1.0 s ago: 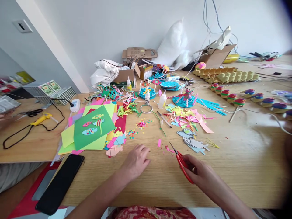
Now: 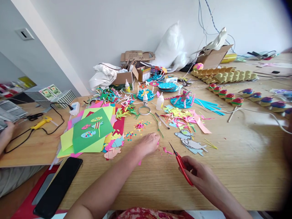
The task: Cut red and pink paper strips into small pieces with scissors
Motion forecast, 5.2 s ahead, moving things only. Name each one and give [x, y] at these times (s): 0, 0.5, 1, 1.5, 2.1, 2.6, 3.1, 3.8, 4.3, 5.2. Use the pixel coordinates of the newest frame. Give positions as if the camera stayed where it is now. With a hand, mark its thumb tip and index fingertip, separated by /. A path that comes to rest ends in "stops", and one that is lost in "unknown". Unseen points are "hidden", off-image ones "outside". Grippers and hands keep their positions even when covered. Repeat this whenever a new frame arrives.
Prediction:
red-handled scissors: [181, 163] [185, 157] [172, 156] [171, 157] [170, 154] [174, 153] [170, 152] [164, 178] [162, 180] [164, 182]
pink paper strip: [158, 144] [161, 144] hidden hidden hidden [162, 157] [158, 154] [150, 152] [152, 156] [154, 159]
left hand: [158, 144]/[158, 144] [162, 144]/[163, 143] [165, 159]/[169, 163] [167, 164]/[172, 167] [160, 161]/[163, 166] [159, 165]/[156, 160] [159, 155]/[159, 159] [150, 153]/[150, 159] [152, 159]/[153, 164] [154, 160]/[156, 166]
right hand: [180, 168]/[180, 171] [175, 156]/[177, 158] [168, 155]/[167, 158] [165, 158]/[166, 160] [164, 156]/[164, 155] [164, 157]/[169, 153] [161, 154]/[166, 152] [158, 171]/[163, 181] [157, 174]/[161, 184] [158, 174]/[162, 185]

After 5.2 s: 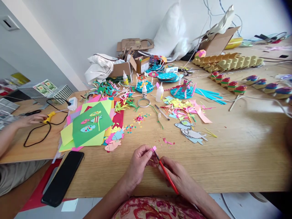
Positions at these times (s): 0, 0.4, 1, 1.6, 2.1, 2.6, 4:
red-handled scissors: [164, 170] [164, 170] [169, 167] [168, 168] [166, 150] [166, 148] [161, 166]
pink paper strip: [153, 149] [153, 149] [150, 162] stops
pink paper strip: hidden hidden [140, 150] [140, 147] [147, 150] [156, 154] [149, 147]
left hand: [154, 150]/[156, 155] [154, 151]/[155, 157] [139, 153]/[142, 151] [137, 148]/[141, 150] [152, 153]/[159, 151] [151, 156]/[160, 149] [149, 149]/[148, 152]
right hand: [158, 164]/[162, 173] [158, 164]/[160, 173] [163, 161]/[168, 172] [163, 163]/[167, 173] [159, 150]/[162, 153] [158, 149]/[162, 149] [154, 160]/[161, 170]

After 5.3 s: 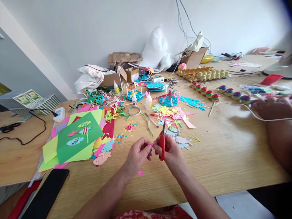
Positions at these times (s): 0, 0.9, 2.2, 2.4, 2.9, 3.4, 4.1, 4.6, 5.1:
red-handled scissors: [162, 142] [168, 163] [172, 165] [171, 165] [171, 146] [172, 142] [170, 163] [170, 164] [171, 165]
pink paper strip: [151, 145] [156, 142] [159, 143] [160, 143] [163, 149] [163, 146] [159, 142] [160, 143] [160, 145]
left hand: [153, 145]/[152, 149] [158, 143]/[158, 145] [162, 143]/[160, 146] [161, 142]/[160, 146] [166, 149]/[162, 152] [165, 147]/[163, 149] [162, 142]/[160, 145] [163, 144]/[161, 146] [162, 144]/[160, 147]
right hand: [153, 145]/[158, 142] [161, 156]/[165, 165] [164, 158]/[168, 169] [164, 159]/[167, 169] [163, 150]/[166, 147] [163, 144]/[168, 142] [164, 157]/[167, 165] [163, 158]/[168, 166] [164, 159]/[170, 168]

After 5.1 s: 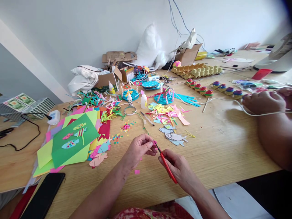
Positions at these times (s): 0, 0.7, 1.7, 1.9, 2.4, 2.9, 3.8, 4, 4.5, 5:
red-handled scissors: [165, 162] [166, 162] [163, 162] [163, 162] [165, 161] [159, 147] [159, 150] [159, 150] [162, 145] [161, 146]
pink paper strip: [154, 143] [153, 142] [153, 142] [153, 142] [152, 144] [152, 150] stops
left hand: [156, 143]/[154, 145] [154, 141]/[152, 143] [156, 142]/[153, 143] [155, 143]/[153, 143] [152, 143]/[151, 143] [151, 151]/[152, 153] [152, 154]/[152, 155] [153, 154]/[151, 155] [154, 148]/[152, 150] [153, 152]/[153, 153]
right hand: [158, 157]/[165, 165] [159, 157]/[163, 165] [157, 157]/[162, 164] [157, 157]/[162, 165] [158, 157]/[162, 163] [155, 151]/[155, 149] [152, 155]/[156, 152] [152, 155]/[156, 152] [152, 150]/[158, 146] [152, 149]/[157, 147]

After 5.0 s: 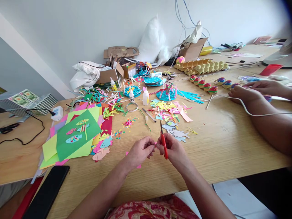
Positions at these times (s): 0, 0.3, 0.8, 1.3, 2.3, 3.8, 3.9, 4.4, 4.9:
red-handled scissors: [163, 142] [163, 144] [164, 158] stops
left hand: [155, 147]/[155, 148] [155, 143]/[154, 146] [156, 139]/[154, 142] [156, 140]/[155, 143] [155, 139]/[153, 142] [155, 140]/[153, 142] stops
right hand: [154, 144]/[159, 142] [157, 144]/[160, 146] [158, 151]/[162, 160] [158, 153]/[162, 160] stops

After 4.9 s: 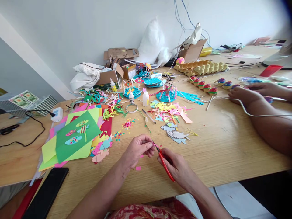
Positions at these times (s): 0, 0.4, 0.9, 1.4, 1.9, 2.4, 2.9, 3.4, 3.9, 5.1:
red-handled scissors: [163, 162] [163, 161] [165, 154] [160, 145] [164, 142] [163, 159] [162, 162] [163, 162] [163, 162] [166, 158]
left hand: [155, 143]/[153, 144] [156, 144]/[153, 144] [155, 144]/[153, 146] [153, 150]/[154, 150] [154, 146]/[155, 151] [151, 142]/[151, 145] [155, 142]/[153, 145] [155, 143]/[154, 146] [154, 143]/[153, 146] [122, 125]/[122, 128]
right hand: [159, 156]/[162, 163] [160, 157]/[163, 162] [159, 155]/[161, 157] [155, 149]/[156, 146] [155, 147]/[160, 143] [157, 154]/[160, 162] [157, 155]/[158, 160] [158, 156]/[161, 164] [159, 157]/[163, 165] [161, 156]/[166, 163]

